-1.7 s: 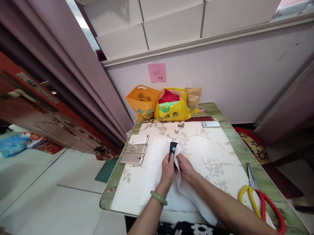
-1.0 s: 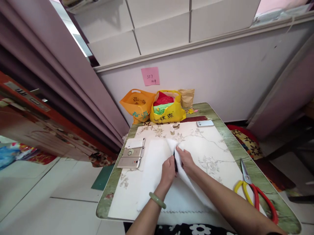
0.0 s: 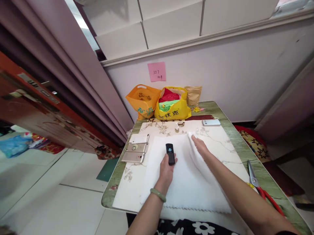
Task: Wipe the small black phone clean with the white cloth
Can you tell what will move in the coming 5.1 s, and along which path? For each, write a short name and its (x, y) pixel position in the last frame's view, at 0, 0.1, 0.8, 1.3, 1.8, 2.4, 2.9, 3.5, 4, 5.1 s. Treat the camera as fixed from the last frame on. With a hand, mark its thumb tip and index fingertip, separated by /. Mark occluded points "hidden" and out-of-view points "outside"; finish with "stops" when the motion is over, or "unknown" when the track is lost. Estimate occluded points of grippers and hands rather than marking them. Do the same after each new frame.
small black phone: (170, 154) (171, 155) hidden hidden (167, 162) (172, 159) (177, 159) stops
white cloth: (184, 174) (184, 174) (175, 178) (175, 179) (175, 179) (177, 178) stops
left hand: (167, 154)/(171, 153) (167, 154)/(170, 153) (159, 152)/(171, 151) (160, 151)/(172, 150) (161, 151)/(172, 151) (169, 154)/(173, 155) (173, 153)/(177, 160) (174, 154)/(178, 159) (172, 153)/(176, 159) (174, 162)/(179, 162)
right hand: (192, 135)/(192, 136) (191, 135)/(191, 137) (170, 168)/(166, 155) (171, 171)/(167, 155) (171, 166)/(166, 155) (178, 148)/(179, 150) (177, 149)/(178, 152) (175, 148)/(177, 152) (177, 157)/(180, 162) (181, 146)/(182, 150)

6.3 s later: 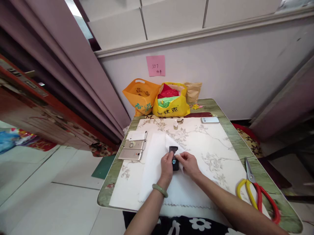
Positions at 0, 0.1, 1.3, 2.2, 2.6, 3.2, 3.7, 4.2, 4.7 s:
small black phone: (174, 159) (174, 158) (168, 160) (167, 164) (169, 159) (170, 159) (170, 160) (170, 161) (170, 166)
white cloth: (177, 178) (177, 177) (176, 174) (169, 180) (170, 180) (173, 180) (173, 178) (171, 180) (176, 179)
left hand: (173, 153)/(175, 158) (172, 152)/(174, 157) (160, 149)/(170, 146) (159, 150)/(168, 151) (158, 151)/(171, 150) (160, 152)/(172, 151) stops
right hand: (176, 156)/(178, 159) (178, 154)/(179, 157) (178, 147)/(175, 149) (170, 173)/(166, 159) (171, 170)/(169, 159) (181, 157)/(179, 155) (178, 152)/(176, 150) (174, 155)/(172, 153) (171, 159)/(169, 157)

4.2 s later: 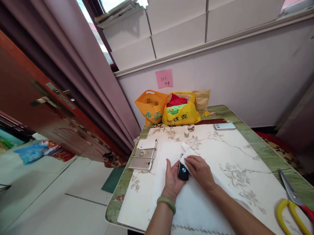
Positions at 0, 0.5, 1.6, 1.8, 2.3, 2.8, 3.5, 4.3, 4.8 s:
small black phone: (184, 169) (184, 175) (183, 177) (185, 168) (186, 171) (189, 170) (197, 171) (194, 169) (191, 167)
white cloth: (186, 193) (191, 191) (190, 191) (190, 191) (192, 191) (192, 191) (197, 191) (193, 189) (192, 190)
left hand: (171, 158)/(184, 158) (173, 157)/(185, 158) (171, 158)/(184, 159) (171, 158)/(186, 159) (176, 159)/(188, 160) (190, 167)/(190, 160) (200, 165)/(193, 169) (192, 159)/(191, 166) (187, 158)/(189, 165)
right hand: (187, 163)/(185, 160) (185, 167)/(182, 165) (184, 170)/(183, 169) (187, 163)/(186, 161) (188, 163)/(188, 162) (193, 157)/(191, 158) (197, 155)/(198, 161) (197, 153)/(198, 161) (193, 157)/(194, 163)

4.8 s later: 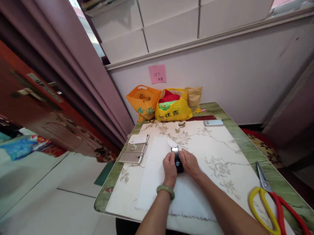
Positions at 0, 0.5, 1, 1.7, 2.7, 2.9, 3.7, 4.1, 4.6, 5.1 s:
small black phone: (178, 161) (171, 155) (183, 161) (171, 154) (181, 159) (178, 157) (178, 164) (177, 161) (169, 154) (173, 158)
left hand: (173, 152)/(175, 160) (166, 150)/(170, 157) (185, 158)/(185, 159) (172, 152)/(172, 153) (181, 155)/(181, 160) (175, 153)/(177, 159) (177, 157)/(181, 160) (177, 155)/(179, 159) (167, 152)/(170, 154) (177, 157)/(175, 160)
right hand: (180, 152)/(181, 158) (176, 158)/(180, 164) (185, 148)/(188, 155) (180, 153)/(184, 159) (187, 147)/(188, 155) unknown

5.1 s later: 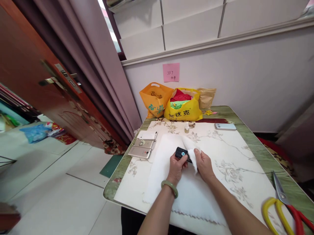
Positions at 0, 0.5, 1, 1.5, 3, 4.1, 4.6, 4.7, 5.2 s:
small black phone: (183, 155) (185, 155) (187, 153) (188, 157) (190, 152) (185, 148) (185, 149) (185, 149) (187, 152)
white cloth: (184, 182) (185, 178) (185, 178) (186, 178) (187, 178) (188, 175) (190, 177) (192, 177) (187, 177)
left hand: (187, 155)/(185, 158) (179, 150)/(184, 156) (193, 160)/(190, 156) (191, 157)/(191, 159) (190, 155)/(190, 152) (185, 151)/(185, 151) (186, 150)/(185, 150) (186, 151)/(185, 151) (188, 154)/(188, 153)
right hand: (195, 150)/(196, 158) (202, 147)/(198, 153) (192, 150)/(194, 152) (195, 148)/(196, 152) (199, 146)/(197, 150) (207, 134)/(205, 139) (204, 150)/(204, 145) (208, 145)/(208, 145) (202, 147)/(201, 145)

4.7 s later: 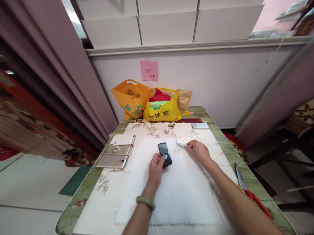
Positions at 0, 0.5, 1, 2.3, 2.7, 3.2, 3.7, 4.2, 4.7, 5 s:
small black phone: (165, 154) (166, 158) (167, 159) (174, 146) (173, 154) (176, 159) (170, 151) (172, 163) (170, 166) (174, 163)
white cloth: (172, 183) (167, 185) (165, 185) (160, 176) (160, 175) (161, 176) (164, 176) (167, 180) stops
left hand: (165, 157)/(165, 156) (167, 160)/(168, 158) (167, 160)/(169, 158) (168, 139)/(173, 147) (170, 145)/(173, 151) (173, 146)/(176, 154) (164, 141)/(169, 149) (172, 148)/(172, 158) (173, 154)/(170, 161) (174, 151)/(173, 160)
right hand: (187, 147)/(186, 147) (181, 151)/(180, 149) (167, 152)/(173, 157) (176, 146)/(174, 154) (177, 145)/(174, 153) (179, 144)/(175, 151) (179, 144)/(175, 152) (176, 146)/(178, 152) (174, 149)/(175, 156) (176, 146)/(176, 154)

